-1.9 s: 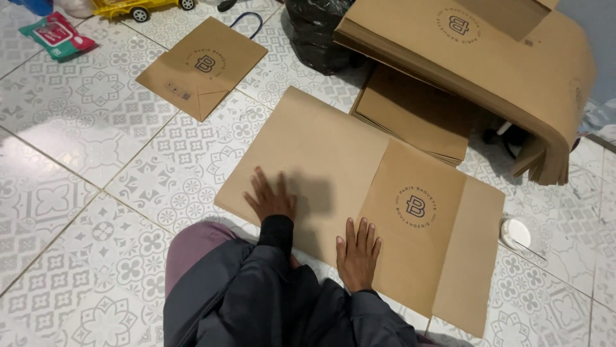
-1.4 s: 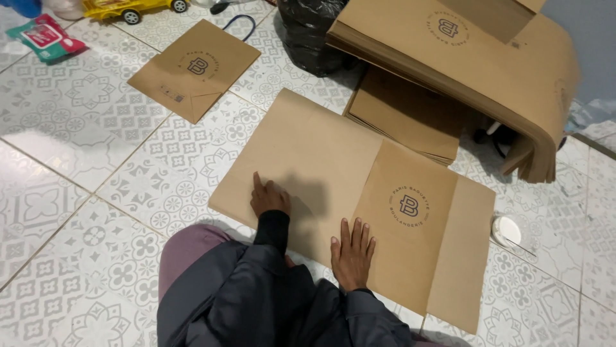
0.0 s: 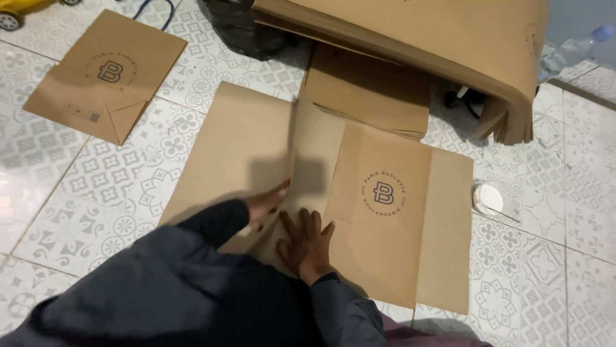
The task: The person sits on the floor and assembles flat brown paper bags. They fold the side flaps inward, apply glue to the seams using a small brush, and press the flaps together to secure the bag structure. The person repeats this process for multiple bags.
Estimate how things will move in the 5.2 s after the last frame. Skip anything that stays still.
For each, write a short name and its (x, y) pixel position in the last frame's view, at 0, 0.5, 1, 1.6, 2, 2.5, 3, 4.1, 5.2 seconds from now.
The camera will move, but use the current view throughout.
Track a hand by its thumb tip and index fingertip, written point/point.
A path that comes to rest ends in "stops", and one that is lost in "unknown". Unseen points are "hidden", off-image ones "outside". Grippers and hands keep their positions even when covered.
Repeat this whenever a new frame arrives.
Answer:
brown paper bag sheet with logo: (342, 207) (345, 202) (360, 195) (364, 197) (366, 198) (367, 196) (367, 196) (368, 198) (363, 205)
left hand: (292, 185)/(292, 180) (278, 151)/(275, 143) (317, 121)/(310, 111) (341, 156)/(334, 134) (339, 153)/(335, 132) (346, 141)/(338, 117) (347, 142)/(339, 118) (328, 166)/(324, 141) (313, 207)/(308, 177)
right hand: (283, 240)/(284, 213) (281, 240)/(283, 212) (345, 156)/(355, 141) (355, 159)/(355, 147) (348, 156)/(355, 144) (348, 157)/(356, 143) (352, 148)/(358, 134) (332, 186)/(348, 163) (327, 202)/(342, 178)

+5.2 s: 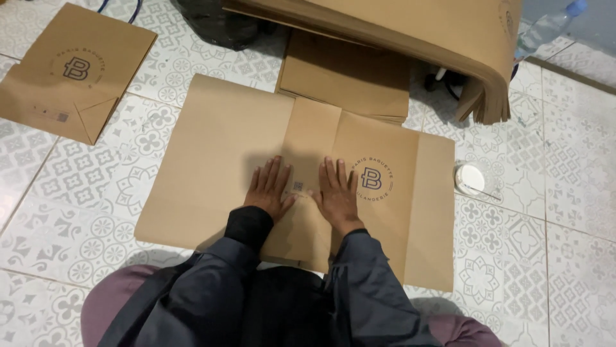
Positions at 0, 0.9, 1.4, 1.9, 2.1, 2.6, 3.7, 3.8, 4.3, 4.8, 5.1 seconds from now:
brown paper bag sheet with logo: (345, 191) (344, 194) (345, 196) (345, 198) (345, 199) (348, 193) (359, 207) (360, 207) (371, 209) (391, 214) (367, 208)
left hand: (295, 196)/(288, 166) (290, 213)/(282, 186) (296, 232)/(277, 204) (288, 279)/(261, 256) (286, 269)/(261, 248) (305, 171)/(293, 145) (347, 204)/(334, 170) (349, 217)/(329, 180) (352, 233)/(344, 187) (331, 214)/(324, 187) (295, 210)/(292, 195)
right hand: (309, 190)/(322, 165) (296, 230)/(317, 196) (297, 232)/(317, 197) (299, 233)/(317, 198) (301, 236)/(319, 198) (302, 229)/(322, 192) (385, 219)/(385, 208) (466, 200)/(478, 187) (505, 199)/(504, 194) (500, 202)/(497, 199) (495, 200)/(493, 196)

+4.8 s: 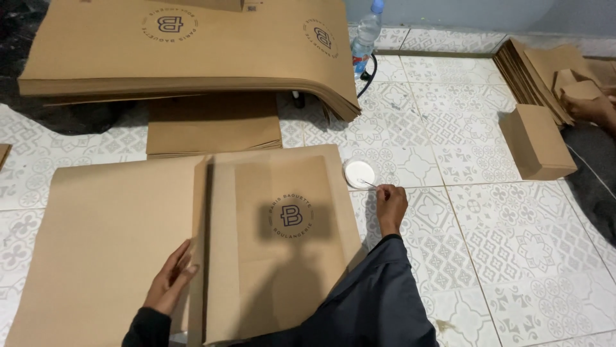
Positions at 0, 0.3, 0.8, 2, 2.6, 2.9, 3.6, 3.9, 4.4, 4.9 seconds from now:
brown paper bag sheet with logo: (268, 241) (253, 242) (248, 244) (225, 247) (220, 247) stops
small glue brush: (372, 184) (368, 186) (364, 184) (241, 172) (235, 175) (238, 168) (235, 167) (239, 169) (236, 184) (238, 208)
left hand: (193, 266)/(188, 240) (162, 275)/(166, 258) (155, 276)/(163, 266) (147, 277)/(162, 258) (142, 280)/(165, 261) (140, 281)/(163, 261) (144, 280)/(167, 262) (142, 280)/(165, 261) (143, 280)/(166, 261) (146, 278)/(161, 260)
right hand: (381, 190)/(378, 188) (375, 190)/(373, 187) (376, 189)/(369, 189) (251, 168)/(250, 169) (248, 172)/(241, 175) (250, 166)/(245, 168) (249, 164)/(242, 169) (250, 165)/(245, 169) (248, 179)/(244, 183) (250, 202)/(249, 204)

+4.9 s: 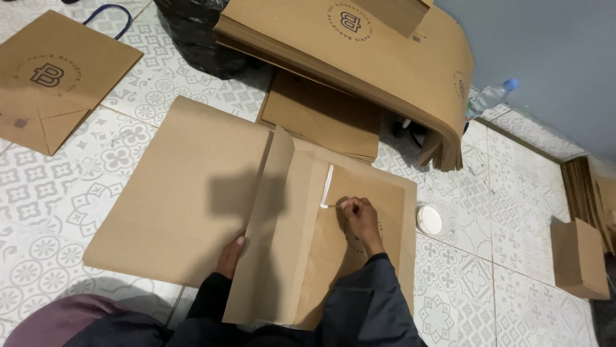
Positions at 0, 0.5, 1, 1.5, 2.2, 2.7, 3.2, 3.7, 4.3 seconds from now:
small glue brush: (332, 205) (339, 190) (333, 221) (335, 204) (332, 216) (324, 260) (329, 239) (325, 257) (326, 268)
right hand: (348, 205)/(344, 206) (352, 191)/(349, 191) (346, 222)/(345, 221) (347, 209)/(345, 208) (343, 222)/(342, 221) (338, 257)/(340, 258) (338, 246)/(336, 243) (339, 265)/(336, 264) (338, 273)/(336, 273)

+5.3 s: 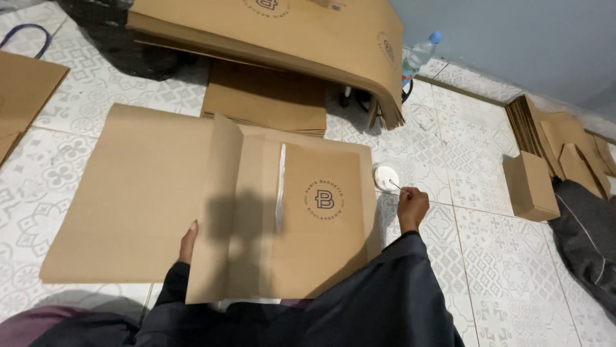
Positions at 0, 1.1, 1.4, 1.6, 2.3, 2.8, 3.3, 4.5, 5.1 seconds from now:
small glue brush: (398, 187) (398, 186) (364, 190) (301, 217) (282, 240) (283, 224) (280, 261) (275, 258) (277, 291)
left hand: (195, 219)/(198, 218) (196, 220)/(202, 215) (198, 211)/(201, 209) (201, 213)/(203, 211) (200, 218)/(211, 215) (202, 218)/(211, 215) (201, 218)/(210, 215) (197, 217)/(203, 217) (194, 216)/(202, 216)
right hand: (403, 193)/(403, 192) (403, 191)/(403, 191) (373, 198)/(370, 196) (313, 219)/(310, 217) (295, 237)/(292, 237) (295, 222)/(293, 223) (291, 256)/(292, 256) (288, 250)/(285, 252) (288, 291)/(286, 290)

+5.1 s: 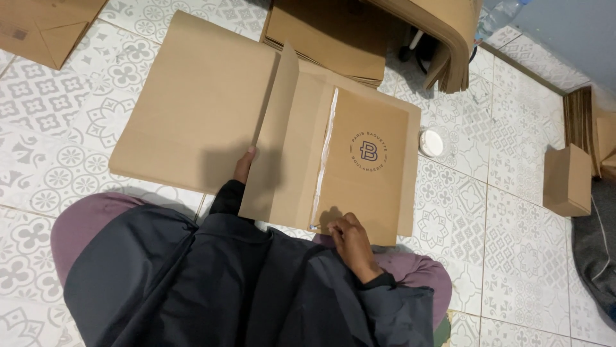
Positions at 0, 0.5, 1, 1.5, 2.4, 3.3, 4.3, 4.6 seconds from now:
small glue brush: (322, 227) (324, 216) (324, 209) (324, 222) (324, 216) (326, 197) (320, 211) (320, 215)
left hand: (252, 144)/(253, 147) (252, 144)/(251, 147) (249, 144)/(250, 149) (245, 145)/(248, 150) (249, 143)/(250, 145) (248, 144)/(248, 148) (249, 140)/(252, 143) (251, 141)/(267, 145)
right hand: (333, 229)/(331, 228) (337, 217)/(333, 216) (337, 207)/(336, 207) (333, 215)/(331, 216) (329, 208)/(329, 211) (337, 194)/(336, 193) (325, 223)/(326, 221) (324, 230)/(325, 228)

